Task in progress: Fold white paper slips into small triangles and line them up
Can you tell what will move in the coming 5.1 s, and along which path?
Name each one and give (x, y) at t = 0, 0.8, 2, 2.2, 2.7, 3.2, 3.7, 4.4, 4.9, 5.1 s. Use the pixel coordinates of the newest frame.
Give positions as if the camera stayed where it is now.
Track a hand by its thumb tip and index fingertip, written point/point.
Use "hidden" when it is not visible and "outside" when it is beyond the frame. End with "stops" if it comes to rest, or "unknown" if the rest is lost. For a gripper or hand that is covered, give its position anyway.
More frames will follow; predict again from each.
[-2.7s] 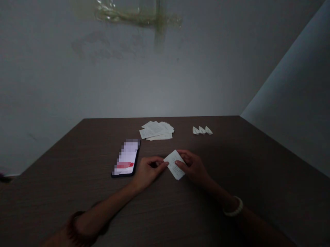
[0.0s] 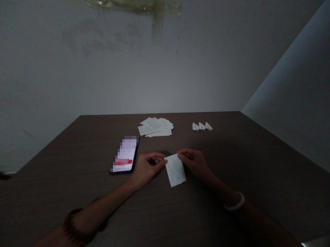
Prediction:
left hand: (167, 162)/(166, 159) (167, 162)/(167, 159) (168, 161)/(166, 161) (167, 161)/(166, 158) (166, 159)/(165, 159) (166, 160)/(167, 163) (164, 163)/(167, 166) stops
right hand: (178, 156)/(177, 157) (178, 158)/(177, 154) (178, 157)/(179, 152) (178, 158)/(178, 153) (177, 158)/(179, 153) (176, 161)/(177, 154) (179, 163)/(176, 163) (180, 164)/(177, 163) (181, 171)/(177, 162) (181, 171)/(177, 161)

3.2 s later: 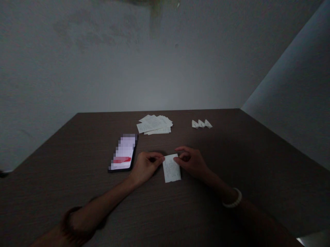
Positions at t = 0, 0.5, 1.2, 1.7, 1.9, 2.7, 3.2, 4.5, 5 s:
white printed paper slip: (172, 167) (170, 171) (170, 171) (170, 171) (170, 171) (171, 171) (170, 171) (167, 158) (168, 155)
left hand: (164, 158)/(166, 161) (163, 161)/(165, 165) (162, 161)/(164, 164) (164, 161)/(163, 162) (164, 162)/(164, 163) (164, 163)/(165, 163) (166, 171)/(166, 163) (162, 156)/(159, 159) (168, 164)/(167, 167)
right hand: (175, 159)/(175, 152) (178, 161)/(174, 161) (178, 162)/(176, 161) (179, 169)/(175, 160) (179, 169)/(175, 159) (180, 172)/(175, 160) (179, 164)/(175, 154) (175, 161)/(173, 165) (176, 157)/(175, 161)

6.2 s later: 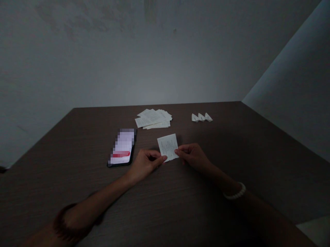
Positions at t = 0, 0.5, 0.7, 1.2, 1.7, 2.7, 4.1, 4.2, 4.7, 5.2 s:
white printed paper slip: (168, 148) (168, 147) (168, 147) (168, 147) (167, 154) (168, 156) (171, 148) (171, 149) (171, 148) (172, 145)
left hand: (167, 157)/(163, 165) (167, 156)/(163, 165) (167, 156)/(164, 166) (167, 156)/(163, 165) (164, 160)/(159, 167) (162, 163)/(164, 160) (167, 174)/(172, 161) stops
right hand: (175, 151)/(176, 158) (175, 151)/(175, 157) (175, 151)/(175, 157) (175, 150)/(176, 158) (176, 157)/(173, 152) (174, 161)/(174, 161) (179, 162)/(174, 159) (179, 162)/(173, 159) (181, 162)/(171, 158) (186, 152)/(182, 147)

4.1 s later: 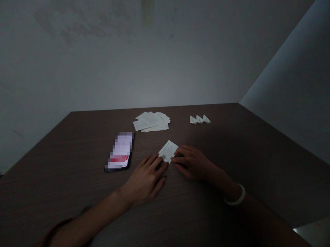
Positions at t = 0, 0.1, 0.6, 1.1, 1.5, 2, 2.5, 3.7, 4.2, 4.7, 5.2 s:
white printed paper slip: (169, 152) (169, 152) (169, 152) (171, 148) (170, 152) (170, 152) (172, 154) (174, 167) stops
left hand: (165, 178)/(170, 165) (165, 178)/(170, 166) (164, 178)/(170, 165) (165, 178)/(172, 166) (165, 178)/(174, 163) (166, 179)/(173, 165) (165, 180)/(174, 169) (171, 159)/(171, 165) (172, 159)/(171, 166) (173, 160)/(172, 166) (171, 156)/(170, 163)
right hand: (177, 165)/(172, 163) (177, 165)/(171, 163) (179, 166)/(170, 162) (184, 156)/(180, 150) (183, 155)/(180, 152) (184, 153)/(180, 146) (180, 153)/(181, 150) (177, 154)/(176, 158) stops

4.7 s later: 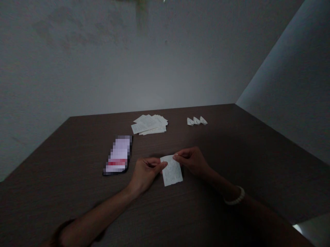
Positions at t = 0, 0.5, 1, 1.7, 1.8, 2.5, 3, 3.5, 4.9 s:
left hand: (169, 163)/(168, 169) (166, 159)/(166, 166) (161, 161)/(162, 164) (162, 166)/(162, 163) (162, 167)/(162, 163) (163, 167)/(163, 162) (164, 169)/(163, 161) (162, 176)/(168, 167) (163, 177)/(171, 170)
right hand: (173, 158)/(172, 160) (173, 158)/(172, 160) (171, 161)/(172, 161) (173, 163)/(172, 160) (174, 164)/(172, 160) (176, 170)/(172, 159) (177, 176)/(172, 159) (176, 177)/(172, 158) (180, 181)/(179, 183)

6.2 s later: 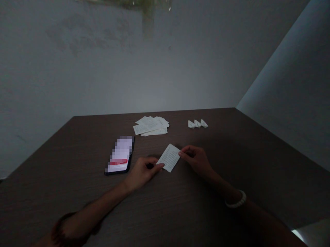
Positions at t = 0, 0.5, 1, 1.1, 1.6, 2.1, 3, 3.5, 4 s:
white printed paper slip: (169, 158) (170, 160) (172, 166) (171, 167) (168, 166) (169, 168) (170, 169) (168, 165) (167, 171)
left hand: (164, 164)/(162, 171) (160, 161)/(160, 166) (162, 175)/(169, 169) (163, 178)/(169, 168) (164, 176)/(169, 165) (165, 176)/(167, 167) (163, 170)/(167, 166) (161, 165)/(161, 159) (160, 162)/(160, 162)
right hand: (179, 154)/(180, 155) (177, 156)/(178, 158) (183, 164)/(176, 166) (180, 165)/(172, 162) (178, 166)/(169, 160) (180, 174)/(175, 162) (178, 167)/(177, 168) (181, 154)/(181, 159) (179, 156)/(175, 161)

